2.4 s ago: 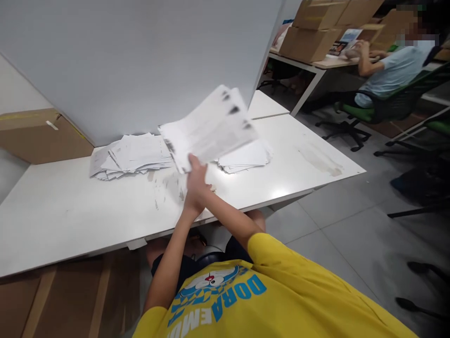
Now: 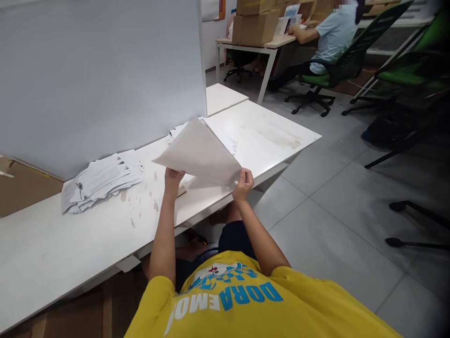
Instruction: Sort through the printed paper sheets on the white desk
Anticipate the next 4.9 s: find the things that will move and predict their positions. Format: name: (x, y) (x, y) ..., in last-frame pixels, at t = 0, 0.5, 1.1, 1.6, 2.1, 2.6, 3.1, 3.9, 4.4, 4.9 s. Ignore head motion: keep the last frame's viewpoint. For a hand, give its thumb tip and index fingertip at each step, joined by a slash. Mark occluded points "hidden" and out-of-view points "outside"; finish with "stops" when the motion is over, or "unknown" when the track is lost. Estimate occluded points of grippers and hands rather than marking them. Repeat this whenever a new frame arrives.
white paper sheets with blank back: (199, 155) (209, 143) (215, 153) (208, 176) (201, 203) (200, 208) (210, 197) (211, 189) (209, 192) (214, 191)
small beige stapler: (181, 192) (181, 192) hidden hidden hidden hidden (173, 197) hidden hidden hidden
left hand: (182, 171)/(174, 159) (181, 165)/(163, 153) (198, 166)/(185, 152) (191, 163)/(192, 162) (199, 174)/(199, 173) (191, 191)/(194, 185) (180, 184)/(181, 176) (182, 191)/(186, 188) (183, 192)/(187, 188) (184, 192)/(188, 184)
right hand: (243, 172)/(238, 174) (233, 170)/(230, 168) (238, 165)/(235, 162) (235, 159)/(233, 155) (233, 207)/(227, 202) (232, 202)/(234, 191) (217, 209)/(222, 200) (220, 204)/(221, 194) (214, 208)/(216, 195) (217, 208)/(220, 195)

